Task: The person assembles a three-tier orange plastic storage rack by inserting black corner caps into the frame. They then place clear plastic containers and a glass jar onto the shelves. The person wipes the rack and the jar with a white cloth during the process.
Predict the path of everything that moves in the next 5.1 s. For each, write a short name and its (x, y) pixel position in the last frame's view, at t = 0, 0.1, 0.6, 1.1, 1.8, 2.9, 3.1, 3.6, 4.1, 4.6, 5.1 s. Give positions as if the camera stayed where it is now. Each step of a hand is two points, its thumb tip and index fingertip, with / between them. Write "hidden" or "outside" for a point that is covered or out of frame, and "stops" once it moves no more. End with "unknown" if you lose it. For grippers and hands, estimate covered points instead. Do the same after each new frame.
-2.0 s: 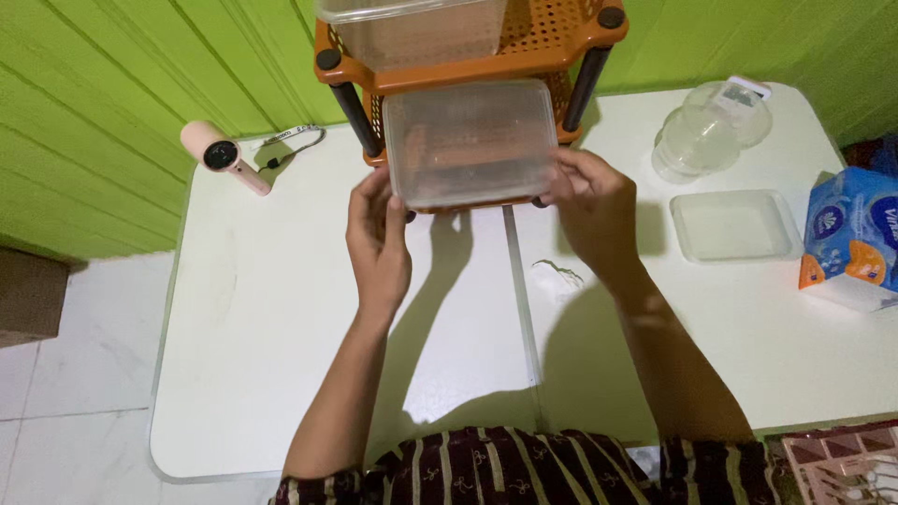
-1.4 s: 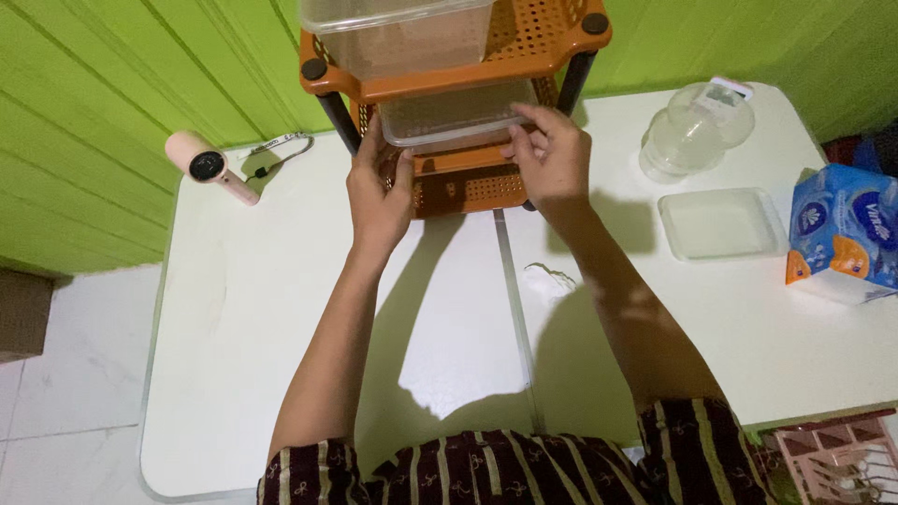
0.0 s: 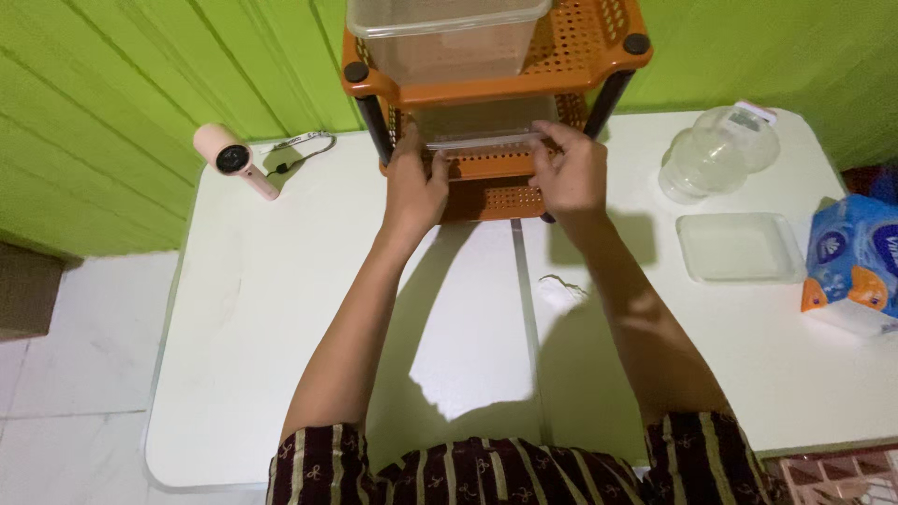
shallow clear rectangular container: (738, 247) (738, 247) (765, 231) (763, 236) (677, 266) (486, 122) (486, 119) (485, 120) (484, 117) (495, 112) (495, 112)
stack of large clear rectangular containers: (446, 31) (446, 31) (446, 31) (446, 31) (446, 31) (446, 31) (446, 31) (446, 31) (446, 31) (446, 31) (479, 15)
left hand: (436, 154)/(414, 116) (440, 155)/(413, 109) (640, 276)/(646, 248) (708, 250)/(685, 247) (600, 282)/(593, 266) (433, 145)/(405, 116) (434, 145)/(408, 115) (438, 159)/(402, 119) (437, 157)/(402, 119) (354, 121)/(346, 105) outside
right hand: (530, 139)/(534, 116) (534, 154)/(548, 120) (821, 231)/(812, 231) (781, 273)/(789, 261) (740, 308)/(733, 302) (550, 133)/(558, 107) (541, 135)/(557, 112) (538, 170)/(567, 122) (535, 169)/(567, 121) (650, 106)/(655, 76) outside

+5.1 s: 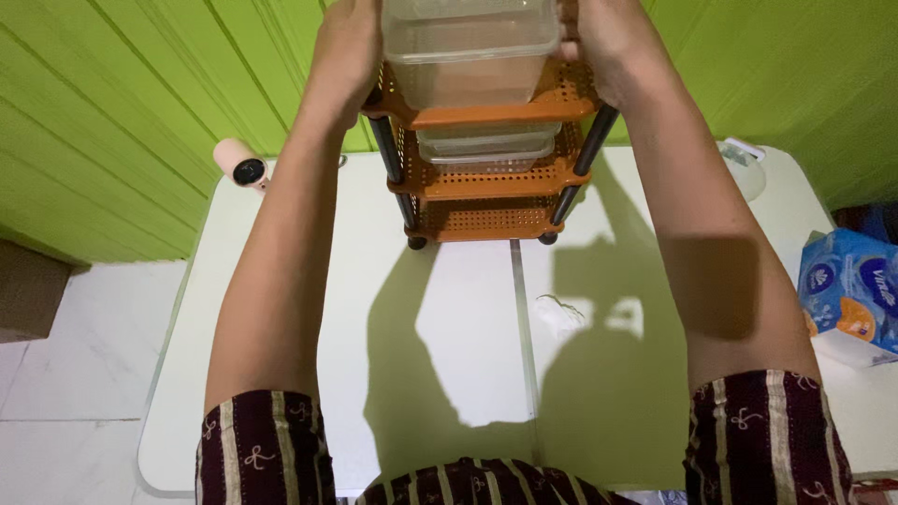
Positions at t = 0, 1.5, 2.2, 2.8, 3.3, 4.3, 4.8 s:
small clear round lidded tub: (686, 192) (686, 192) (686, 192) (660, 217) (666, 200) (495, 263) (435, 209)
clear round plastic tub: (741, 177) (724, 174) (705, 264) (691, 282) (691, 292) stops
clear round plastic lid: (744, 171) (728, 167) (709, 258) (697, 279) (699, 292) stops
left hand: outside/(382, 5) (640, 239)/(638, 220) (678, 214)/(694, 176) (642, 218)/(638, 205) (647, 229)/(646, 202) (450, 277)/(448, 258) (388, 257)/(381, 238)
right hand: outside/(547, 11) (710, 199)/(752, 186) (712, 291)/(742, 287) (702, 277)/(739, 257) (701, 206)/(714, 182) (532, 278)/(523, 271) (461, 205)/(454, 207)

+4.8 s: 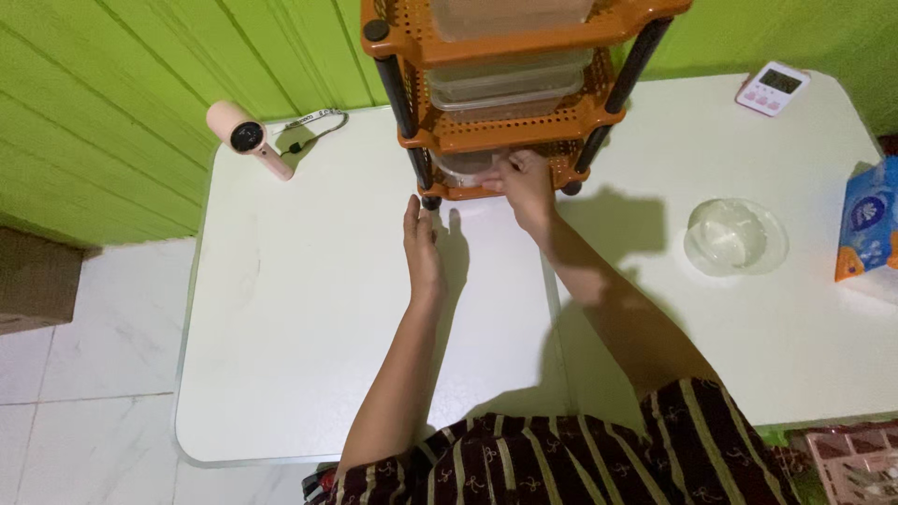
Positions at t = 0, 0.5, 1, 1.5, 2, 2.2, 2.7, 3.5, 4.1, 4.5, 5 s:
clear round plastic tub: (730, 237) (730, 237) (730, 237) (732, 246) (662, 234) (581, 242) (506, 254) (502, 255) (512, 265) (499, 259) (494, 252)
clear round plastic lid: (739, 237) (739, 237) (739, 237) (744, 236) (680, 228) (596, 238) (513, 247) (512, 245) (529, 253) (591, 229) (568, 255)
crumpled white tissue: hidden hidden hidden (807, 250) (763, 225) (723, 228) (480, 248) (513, 235) (547, 248) (599, 259) (626, 237)
left hand: (424, 214)/(413, 195) (428, 210)/(423, 197) (425, 220)/(417, 201) (651, 237)/(644, 214) (707, 270)/(679, 186) (623, 283)/(603, 194) (529, 278)/(496, 214) (535, 287)/(498, 207) (521, 302)/(513, 220) (517, 301)/(496, 217) (516, 296)/(481, 202)
right hand: (497, 156)/(488, 158) (490, 150)/(486, 138) (541, 238)/(547, 206) (817, 236)/(828, 226) (782, 216)/(769, 210) (706, 216)/(717, 200) (499, 269)/(481, 247) (510, 278)/(513, 214) (527, 305)/(526, 212) (603, 233)/(587, 211) (616, 238)/(624, 229)

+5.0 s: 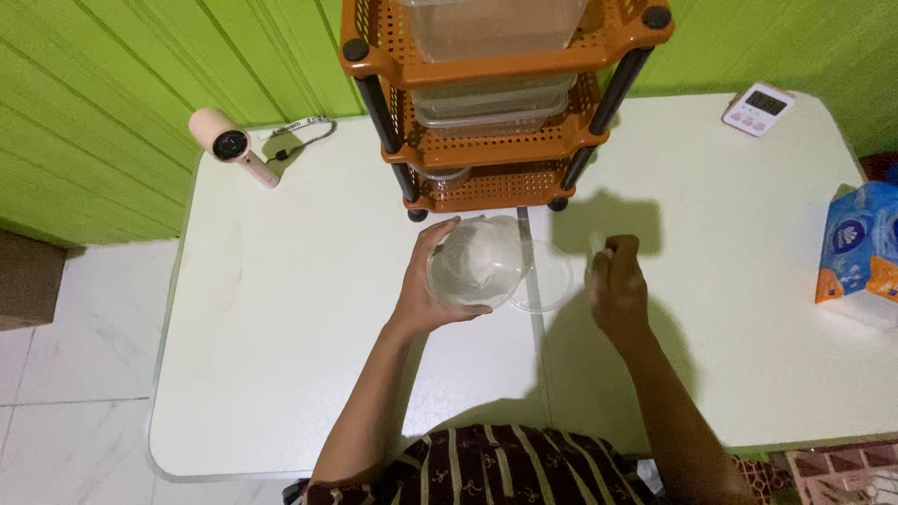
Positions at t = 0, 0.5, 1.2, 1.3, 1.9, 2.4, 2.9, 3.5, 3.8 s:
clear round plastic tub: (477, 264) (489, 266) (485, 271) (488, 270) (494, 271) (488, 253) (489, 243) (489, 262) (499, 281)
crumpled white tissue: (606, 254) (469, 247) (484, 251) (489, 248) (483, 287) (478, 272) (484, 266) (490, 253) (494, 246)
left hand: (490, 315)/(457, 219) (501, 309)/(477, 222) (490, 312)/(484, 232) (495, 306)/(487, 234) (493, 295)/(489, 232) (495, 284)/(478, 219) (496, 277)/(468, 213) (498, 317)/(479, 228) (492, 331)/(496, 240)
right hand: (595, 257)/(603, 247) (479, 260)/(473, 248) (513, 266)/(495, 256) (514, 270)/(495, 254) (475, 290)/(464, 287) (500, 283)/(478, 274) (498, 267)/(479, 255) (531, 266)/(499, 254) (523, 270)/(498, 261)

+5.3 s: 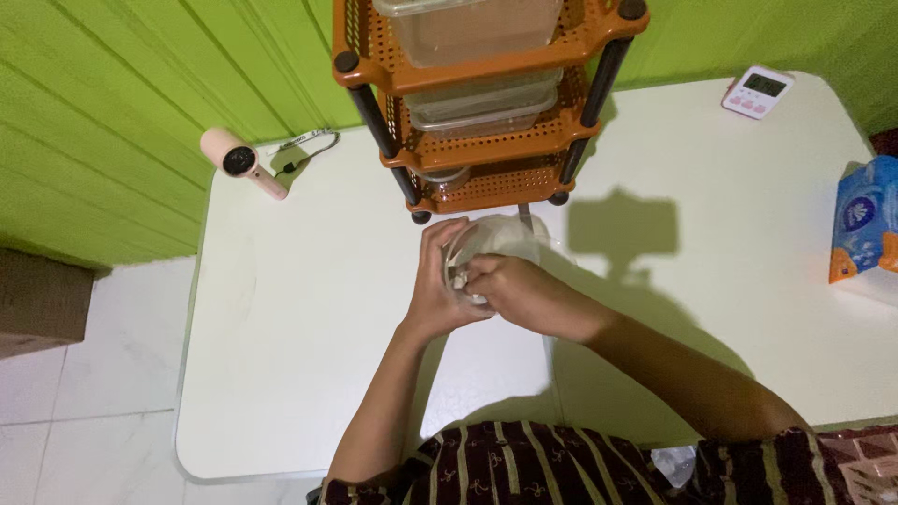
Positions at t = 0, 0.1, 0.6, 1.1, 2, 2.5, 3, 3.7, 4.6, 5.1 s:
clear round plastic tub: (490, 261) (482, 261) (456, 250) stops
clear round plastic lid: (542, 272) (542, 272) (542, 272) (542, 273) (511, 263) (496, 268) (493, 262) (486, 270) (477, 261) (476, 266)
crumpled white tissue: (464, 283) (466, 248) (544, 217) (564, 249) (547, 242) (514, 236) (460, 259) (497, 273) (482, 273) (498, 254)
left hand: (502, 305)/(463, 218) (499, 306)/(459, 220) (471, 282)/(420, 227) (506, 312)/(485, 292) (522, 299)/(496, 231) (447, 250)/(487, 212) (439, 242)/(498, 214) (436, 241)/(490, 214) (422, 239)/(475, 210) (419, 239)/(472, 203)
right hand: (481, 301)/(466, 297) (488, 263)/(477, 250) (561, 232)/(558, 214) (568, 259)/(568, 250) (558, 264)/(551, 238) (522, 261)/(511, 228) (477, 286)/(457, 257) (533, 281)/(494, 270) (502, 296)/(478, 283) (515, 281)/(495, 257)

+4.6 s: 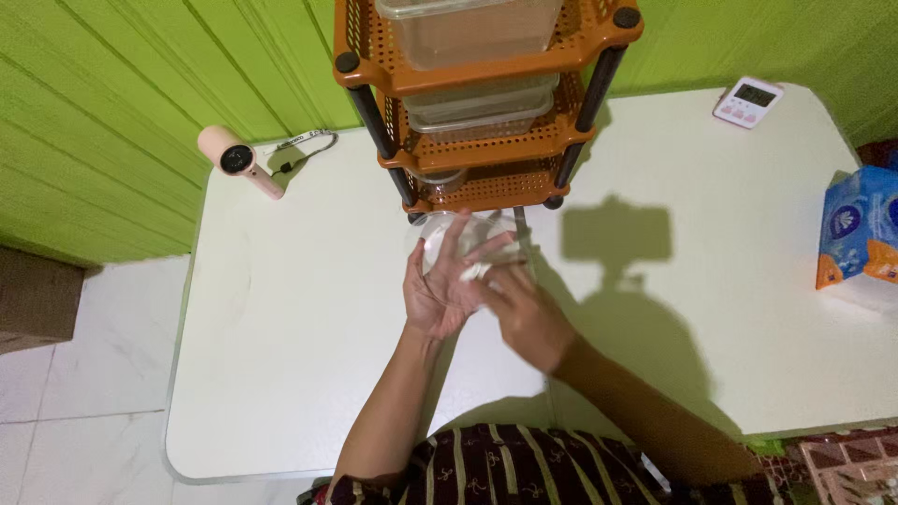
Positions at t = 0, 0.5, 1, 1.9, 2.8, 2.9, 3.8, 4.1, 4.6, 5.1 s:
clear round plastic tub: (446, 244) (446, 244) (446, 244) (446, 244) (446, 244) (446, 244) (442, 253) (445, 261) (467, 267) (465, 265)
clear round plastic lid: (471, 260) (470, 265) (479, 263) (473, 257) (508, 247) (479, 240) (440, 248) (446, 256) (468, 262) (466, 259)
crumpled white tissue: (476, 272) (492, 253) (474, 245) (461, 290) (487, 281) (533, 264) (663, 258) stops
left hand: (417, 238)/(470, 210) (414, 238)/(467, 203) (431, 242)/(477, 208) (421, 236)/(465, 203) (469, 246)/(487, 234) (455, 245)/(464, 227) (411, 242)/(402, 229) (411, 251)/(412, 242) (433, 258)/(434, 250) (436, 267)/(444, 231)
right hand: (495, 295)/(472, 282) (509, 281)/(489, 256) (487, 267)/(465, 239) (478, 337)/(462, 304) (516, 294)/(495, 278) (553, 269)/(543, 254) (467, 226)/(468, 221) (476, 237)/(473, 226) (499, 242)/(492, 230) (498, 249)/(476, 224)

